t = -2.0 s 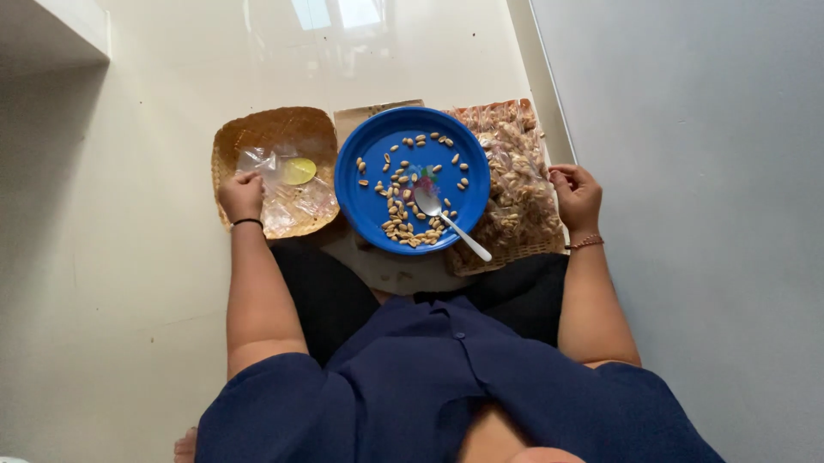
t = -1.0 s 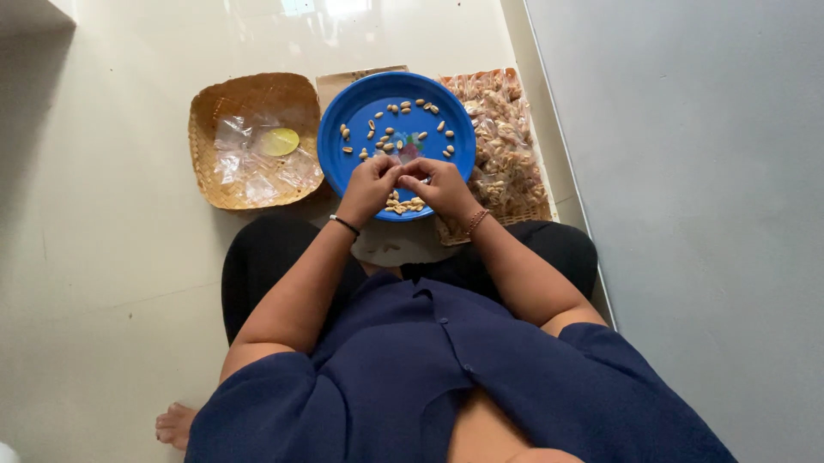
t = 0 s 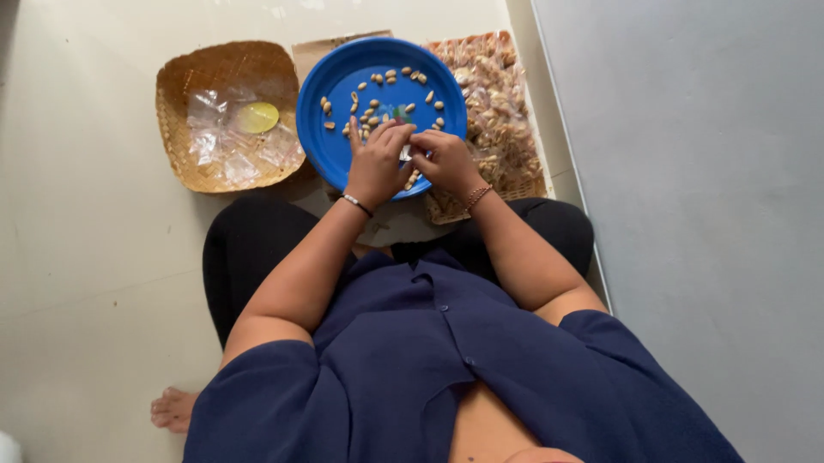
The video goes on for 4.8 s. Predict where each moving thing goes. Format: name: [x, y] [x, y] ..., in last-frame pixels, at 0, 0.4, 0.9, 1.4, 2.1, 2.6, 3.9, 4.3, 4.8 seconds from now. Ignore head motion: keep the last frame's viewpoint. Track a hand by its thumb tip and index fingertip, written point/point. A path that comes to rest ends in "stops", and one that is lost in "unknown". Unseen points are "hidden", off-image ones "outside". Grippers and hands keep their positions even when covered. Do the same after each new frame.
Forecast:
metal spoon: [408, 156] [408, 156] [394, 144] [368, 76] [428, 153] [395, 169] [322, 146] [377, 116] [400, 97]
small clear plastic bag: [407, 145] [381, 148] [319, 125] [320, 125] [358, 157] [362, 148] [382, 147] [369, 141] [350, 134]
left hand: [410, 163]/[413, 127] [398, 145]/[386, 140] [335, 112]/[324, 114] [336, 112]/[327, 116] [358, 165]/[359, 163] [381, 149]/[365, 147] [398, 152]/[385, 141] [385, 142]/[373, 136] [367, 126]/[352, 125]
right hand: [413, 151]/[404, 145] [425, 148]/[424, 144] [431, 159]/[436, 162] [414, 91]/[412, 95] [474, 136]/[483, 144] [441, 162]/[439, 161] [400, 140]/[398, 132] [449, 117]/[442, 115] [444, 110]/[437, 103]

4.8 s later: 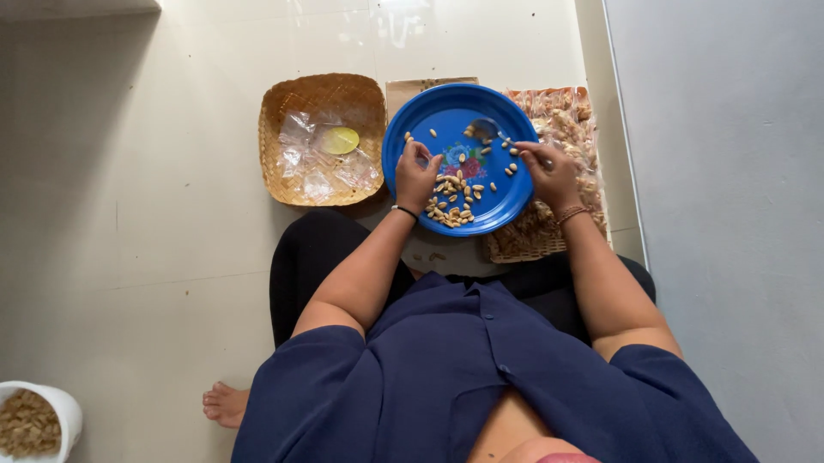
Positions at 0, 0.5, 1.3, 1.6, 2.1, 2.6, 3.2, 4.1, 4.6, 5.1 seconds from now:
metal spoon: [510, 143] [546, 181] [507, 173] [555, 129] [520, 112] [521, 94] [495, 140] [501, 177] [499, 174] [497, 171]
small clear plastic bag: [424, 162] [430, 167] [448, 162] [444, 132] [476, 134] [389, 129] [392, 153] [443, 164] [424, 157] [431, 165]
left hand: [441, 157]/[427, 154] [446, 161]/[433, 161] [473, 157]/[454, 155] [469, 126]/[450, 127] [488, 132]/[479, 129] [409, 121]/[395, 124] [406, 140]/[395, 148] [463, 156]/[450, 159] [441, 145]/[429, 151] [453, 156]/[437, 160]
right hand: [521, 152]/[515, 144] [558, 159]/[556, 169] [531, 160]/[517, 170] [607, 116]/[593, 127] [535, 87]/[532, 100] [542, 89]/[535, 91] [515, 139]/[506, 140] [525, 167]/[512, 171] unknown

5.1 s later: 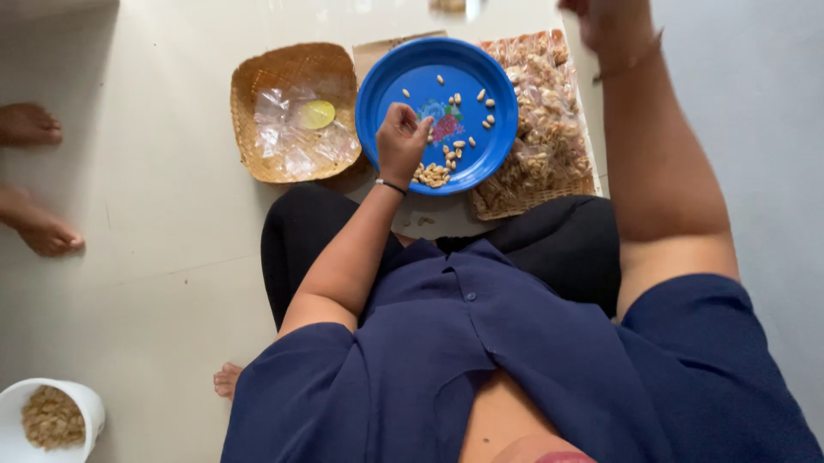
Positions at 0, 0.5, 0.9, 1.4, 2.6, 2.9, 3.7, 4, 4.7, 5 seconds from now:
metal spoon: [475, 126] [469, 119] [491, 87] [514, 119] [518, 70] [523, 88] [464, 164] stops
small clear plastic bag: [409, 129] [436, 138] [422, 132] [404, 128] [455, 99] [450, 95] [447, 88] [462, 106] [448, 126] [446, 134]
left hand: [431, 117]/[415, 122] [448, 140]/[437, 132] [436, 130]/[423, 129] [419, 121]/[407, 124] [469, 100]/[458, 93] [463, 100]/[454, 93] [458, 47]/[484, 42] [479, 68]/[507, 52] [462, 127]/[457, 118] [462, 140]/[455, 114]

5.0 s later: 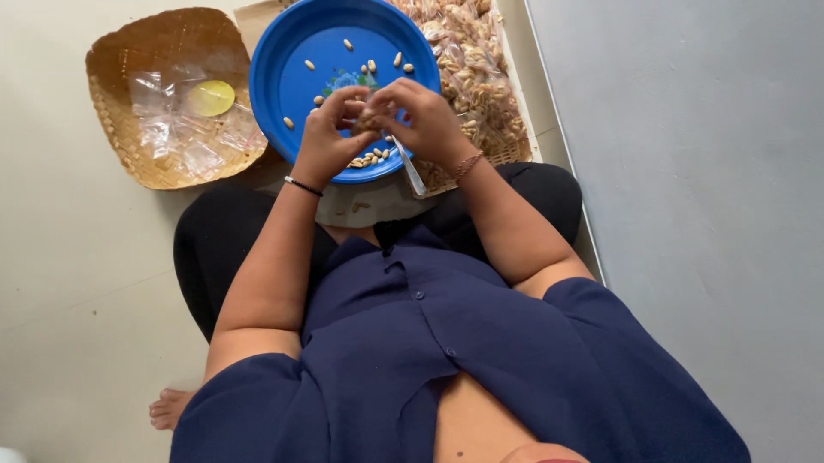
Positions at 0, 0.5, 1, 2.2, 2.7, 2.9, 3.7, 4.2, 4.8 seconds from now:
small clear plastic bag: [368, 118] [463, 45] [458, 54] stops
small clear plastic bag: hidden hidden [170, 93] [360, 129] [371, 139] [374, 134] [382, 126] stops
left hand: [383, 128]/[370, 99] [221, 79]/[213, 74] [213, 97]/[185, 59] [363, 143]/[361, 139] [381, 158]/[374, 149] [373, 143]/[367, 135] [372, 121]/[375, 113] [367, 130]/[361, 118] [377, 133]/[366, 119]
right hand: [375, 112]/[375, 104] [471, 40]/[468, 39] [469, 40]/[468, 29] [354, 150]/[348, 138] [367, 150]/[363, 144] [375, 142]/[373, 142] [380, 129]/[377, 130] [383, 117]/[383, 118] [385, 133]/[376, 135]

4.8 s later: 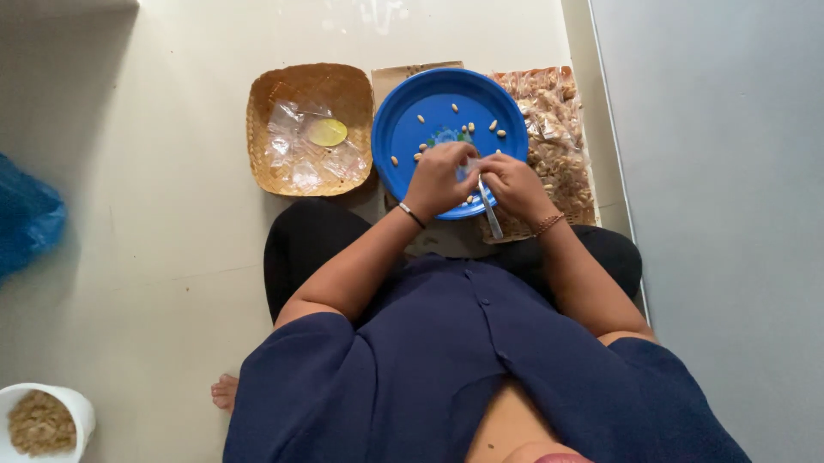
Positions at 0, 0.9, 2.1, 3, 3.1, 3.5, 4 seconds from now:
metal spoon: [484, 195] [483, 188] [452, 128] [496, 117] [479, 125] [519, 159] [484, 192]
small clear plastic bag: [469, 170] [420, 137] [384, 139] [416, 157] [401, 154] [416, 168] [440, 168]
left hand: [479, 173]/[473, 159] [449, 133]/[433, 125] [401, 127]/[398, 127] [433, 150]/[429, 149] [419, 145]/[415, 145] [429, 159]/[424, 158] [463, 159]/[452, 157]
right hand: [483, 174]/[474, 174] [483, 207]/[508, 200] [480, 130]/[474, 131] [519, 128]/[513, 127] [507, 132]/[498, 131] [544, 172]/[537, 167] [506, 196]/[500, 191]

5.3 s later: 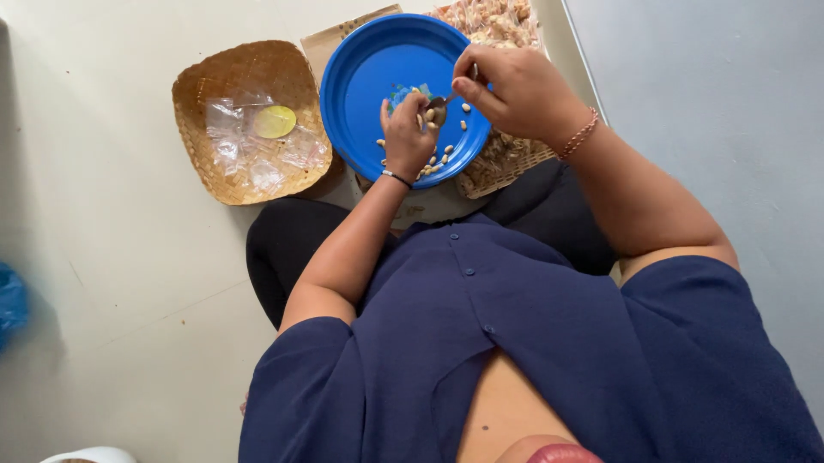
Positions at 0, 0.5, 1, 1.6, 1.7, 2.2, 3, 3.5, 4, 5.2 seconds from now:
metal spoon: [453, 95] [482, 71] [454, 97] [496, 97] [484, 123] [465, 124] [451, 112] [485, 79] [461, 90] [461, 139]
small clear plastic bag: [426, 117] [402, 113] [381, 118] [375, 114] [384, 118] [412, 124] [421, 125] [390, 117] [362, 115] [405, 131]
left hand: [436, 112]/[429, 111] [425, 116]/[400, 89] [405, 105]/[388, 99] [393, 100]/[383, 97] [400, 105]/[391, 101] [437, 120]/[419, 99] [422, 128]/[420, 107] [408, 106]/[403, 106] [373, 103]/[368, 105] [426, 123]/[413, 116]
right hand: [457, 82]/[460, 82] [511, 54]/[500, 56] [489, 89]/[477, 88] [520, 58]/[512, 68] [514, 81]/[502, 91] [503, 111]/[494, 111] [465, 102]/[460, 105] [526, 77]/[516, 77] [498, 92]/[487, 90] [497, 123]/[489, 124]

